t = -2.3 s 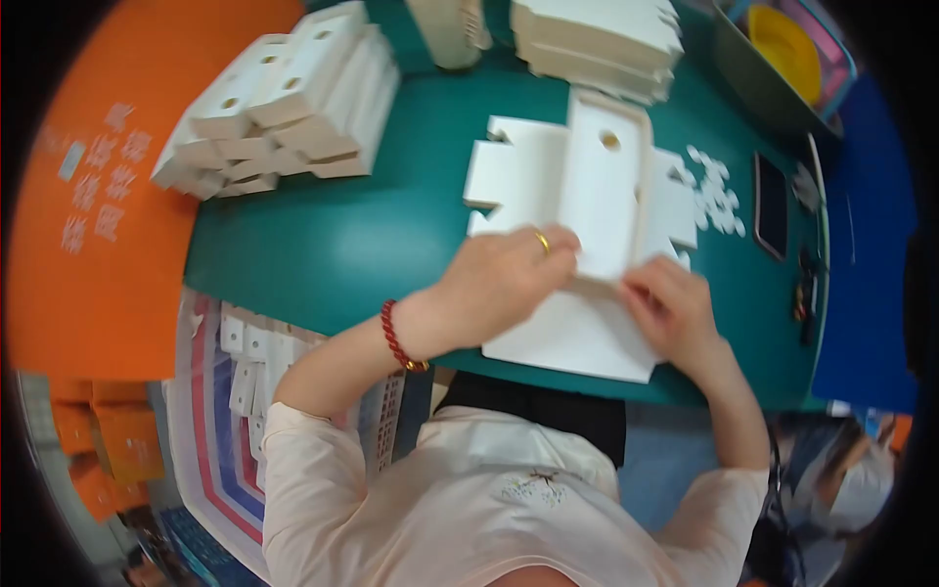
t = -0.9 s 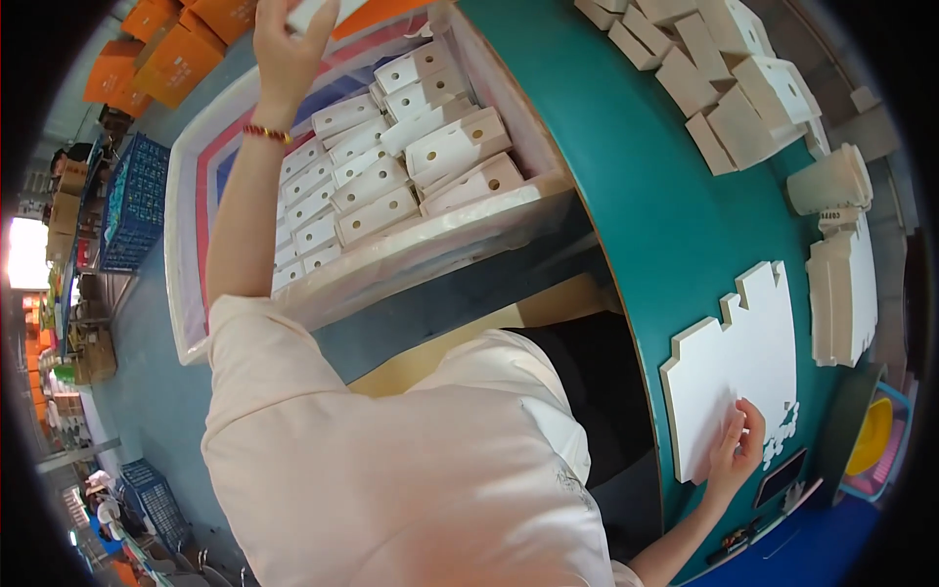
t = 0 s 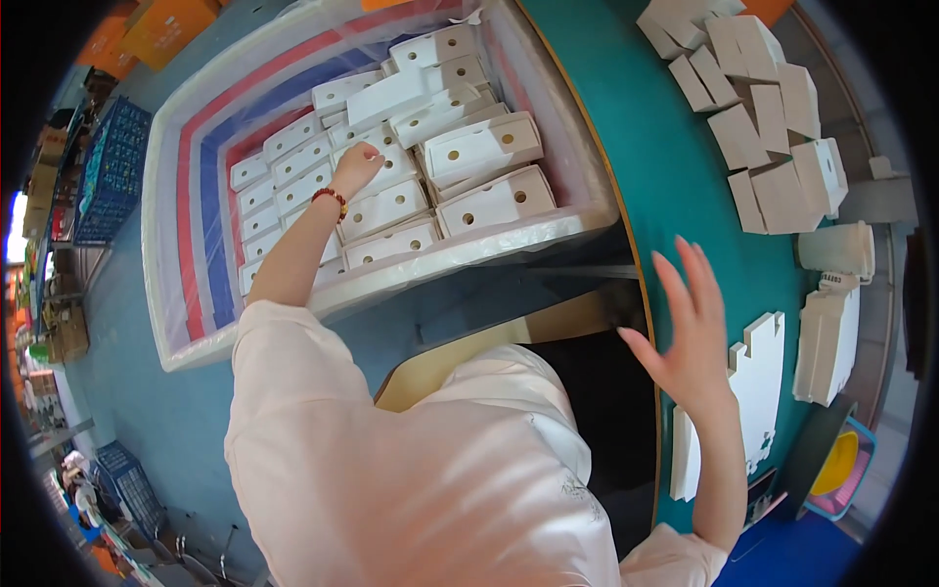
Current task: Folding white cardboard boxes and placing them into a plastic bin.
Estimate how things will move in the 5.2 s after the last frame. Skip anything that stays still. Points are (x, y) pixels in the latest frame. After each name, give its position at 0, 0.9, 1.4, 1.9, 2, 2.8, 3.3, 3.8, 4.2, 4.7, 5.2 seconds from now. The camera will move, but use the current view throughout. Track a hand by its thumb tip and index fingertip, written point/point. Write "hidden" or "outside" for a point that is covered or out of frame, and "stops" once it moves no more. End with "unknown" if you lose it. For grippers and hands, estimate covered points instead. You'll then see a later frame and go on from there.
large striped plastic-lined bin: (374, 183) (410, 134) (395, 131) (344, 177) stops
pair of stacked white cardboard boxes: (817, 179) (817, 179) (817, 179) (817, 179) (817, 179) (812, 247) (803, 242) (829, 237) (756, 261) (322, 102) (298, 256)
pair of stacked white cardboard boxes: (761, 208) (761, 208) (761, 208) (761, 208) (761, 208) (722, 271) (734, 260) (745, 249) (753, 241) stops
left hand: (380, 158)/(374, 156) (449, 278)/(472, 243) (446, 278)/(470, 249) (599, 213)/(629, 190) (685, 213)/(702, 180) (691, 257)/(698, 217) (740, 310)/(785, 239) (758, 303)/(794, 246) (652, 324)/(685, 296) (295, 144)/(273, 113) (279, 279)/(265, 265)
right hand: (656, 318)/(667, 265) (644, 321)/(644, 257) (621, 326)/(623, 264) (734, 258)/(751, 239) (800, 245)/(797, 243) (810, 289)/(785, 271) (798, 310)/(767, 290) (823, 330)/(803, 316) (866, 400)/(845, 333) (739, 234)/(735, 199) (675, 242)/(693, 203)

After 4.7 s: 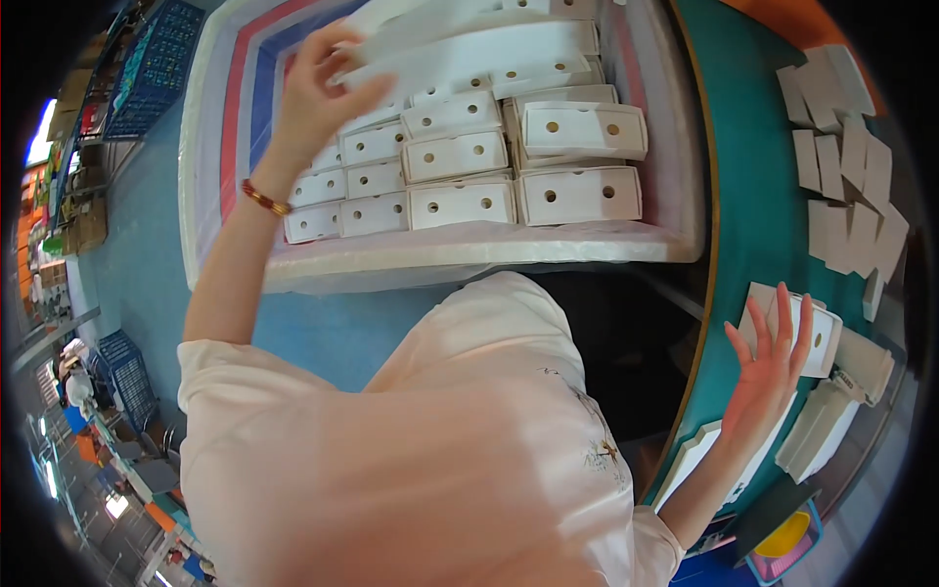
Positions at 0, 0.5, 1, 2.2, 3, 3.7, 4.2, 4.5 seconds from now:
pair of stacked white cardboard boxes: (433, 47) (353, 189) (357, 188) (365, 187) (346, 183) (367, 210) (361, 191) (367, 189)
left hand: (386, 86)/(363, 43) (327, 209)/(313, 190) (337, 174)/(321, 177) (361, 172)/(356, 170) (332, 161)/(338, 158) (363, 237)/(358, 226) (360, 185)/(366, 181) (369, 200)/(375, 188)
right hand: (798, 337)/(805, 294) (742, 308)/(769, 276) (746, 311)/(744, 285) (749, 304)/(743, 289) stops

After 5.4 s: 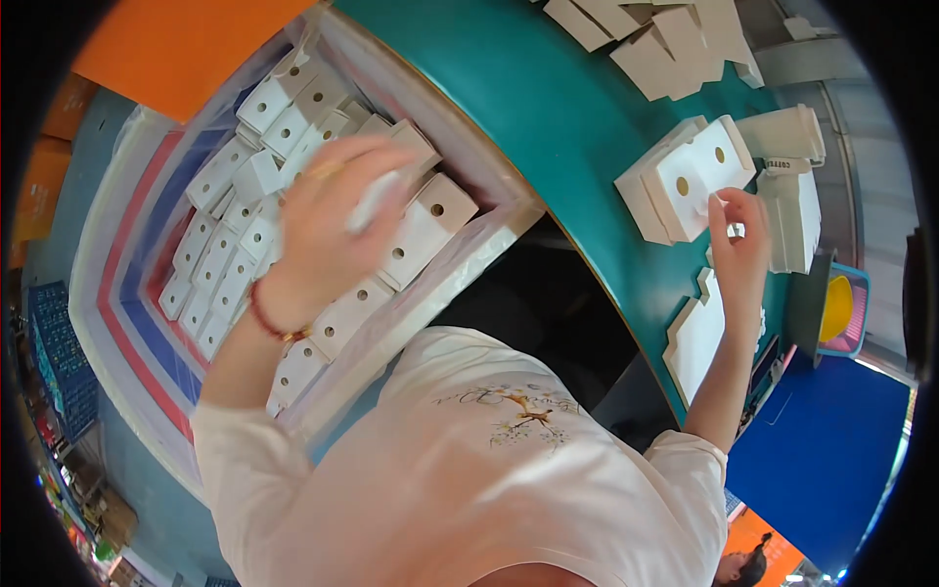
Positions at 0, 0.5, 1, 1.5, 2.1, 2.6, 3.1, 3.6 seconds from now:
pair of stacked white cardboard boxes: (690, 179) (668, 178) (674, 199) (362, 259) (218, 331) (246, 305) (221, 276) (232, 273)
left hand: (399, 182)/(408, 156) (719, 215)/(741, 154) (673, 175)/(667, 151) (330, 267)/(318, 195) (203, 321)/(204, 299) (244, 302)/(244, 289) (207, 267)/(210, 253) (201, 270)/(186, 262)
right hand: (713, 201)/(722, 191) (749, 210)/(744, 201) (721, 211)/(698, 199) (455, 342)/(452, 250) (437, 286)/(425, 264) (444, 267)/(434, 261) (447, 264)/(438, 266) (454, 293)/(436, 274)

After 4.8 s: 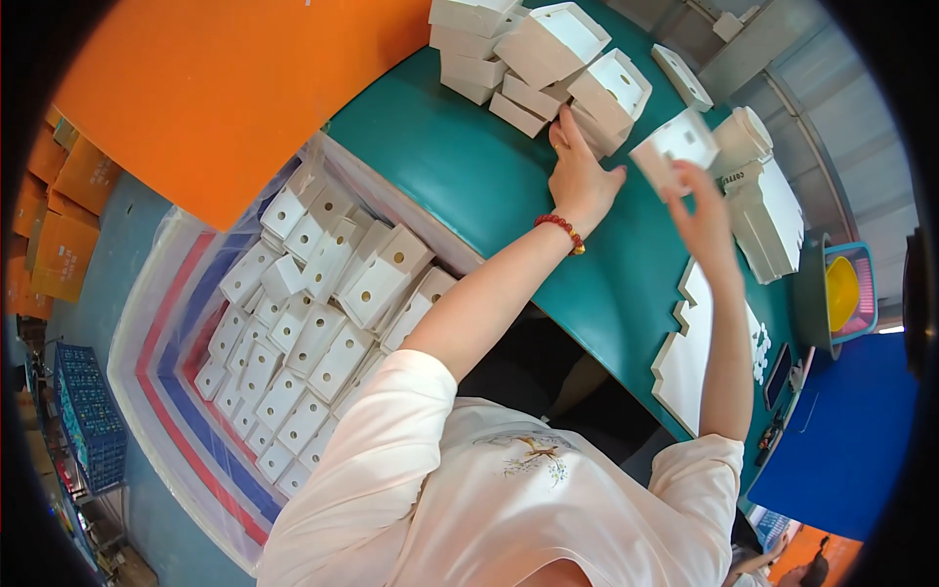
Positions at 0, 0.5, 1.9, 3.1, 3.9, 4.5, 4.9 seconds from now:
white cardboard box: (675, 151) (644, 171) stops
white cardboard box: (612, 91) (627, 89) (605, 130) stops
pair of stacked white cardboard boxes: (594, 132) (594, 132) (553, 242) (228, 349) (231, 357) (227, 347) (229, 344)
left hand: (618, 172)/(562, 108) (601, 160)/(562, 103) (552, 260)/(548, 249) (214, 361)/(214, 361) (270, 393)/(268, 392) (246, 356)/(247, 355) (223, 330)/(223, 331)
right hand: (669, 186)/(677, 173) (657, 112)/(646, 96) (611, 329)/(597, 309) (586, 291)/(579, 273) (588, 289)/(581, 270) (590, 291)/(584, 271) (597, 284)/(589, 270)

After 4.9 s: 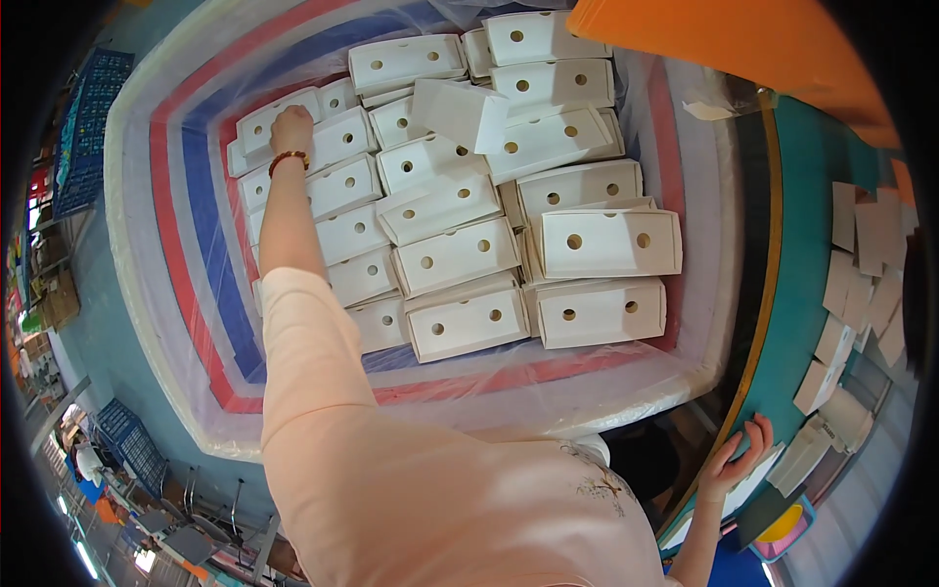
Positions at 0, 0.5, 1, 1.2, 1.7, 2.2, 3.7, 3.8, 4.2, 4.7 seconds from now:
white cardboard box: (816, 386) (816, 386) (816, 386) (829, 395) (755, 387) (261, 340) (312, 313) (311, 317) (305, 327) (305, 327)
white cardboard box: (833, 342) (833, 342) (833, 342) (843, 340) (815, 303) (238, 289) (301, 270) (298, 275) (284, 285) (299, 275)
pair of stacked white cardboard boxes: (301, 129) (301, 122) hidden hidden hidden (310, 165) stops
left hand: (303, 105)/(301, 106) (329, 105)/(327, 106) (779, 340)/(806, 351) (825, 410)/(832, 403) (786, 362)/(791, 354) (236, 317)/(237, 312) (295, 300)/(281, 292) (299, 307)/(287, 296) (283, 314)/(272, 310) (290, 308)/(288, 312)
right hand: (742, 436)/(750, 424) (739, 436)/(746, 425) (726, 423)/(744, 417) (719, 421)/(738, 418) (727, 423)/(739, 413) (738, 423)/(748, 410) (740, 435)/(748, 422) stops

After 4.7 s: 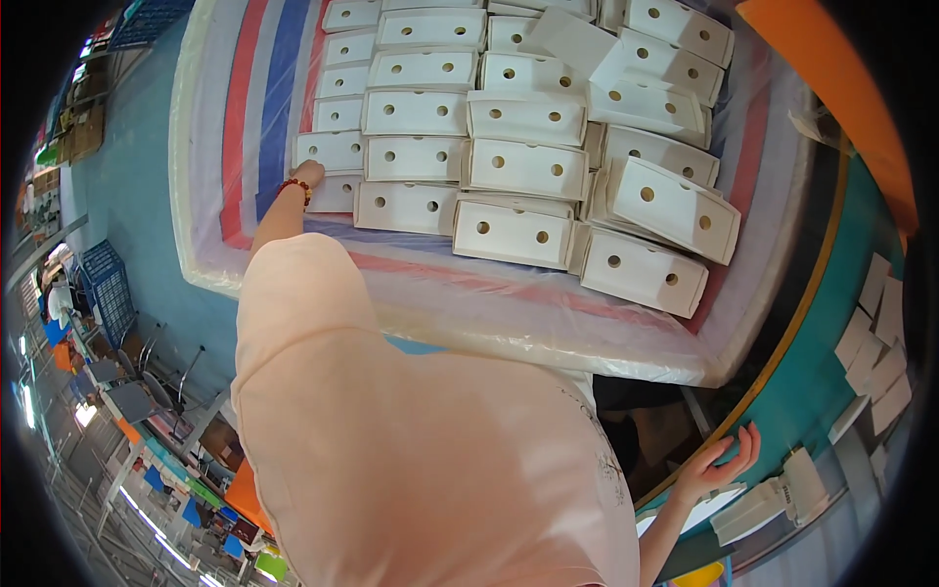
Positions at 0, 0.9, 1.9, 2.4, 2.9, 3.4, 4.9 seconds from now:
nested white cardboard boxes with plain top: (886, 382) (886, 382) (885, 350) (849, 365) (846, 301) (839, 324) (494, 136)
pair of stacked white cardboard boxes: (857, 349) (857, 349) (851, 335) (808, 413) (823, 389) (820, 399) (799, 417)
right hand: (733, 436)/(744, 425) (717, 420)/(735, 419) (855, 352)/(847, 334) (819, 416)/(813, 383) (808, 419)/(796, 387) (823, 418)/(809, 379) (794, 428)/(796, 388)

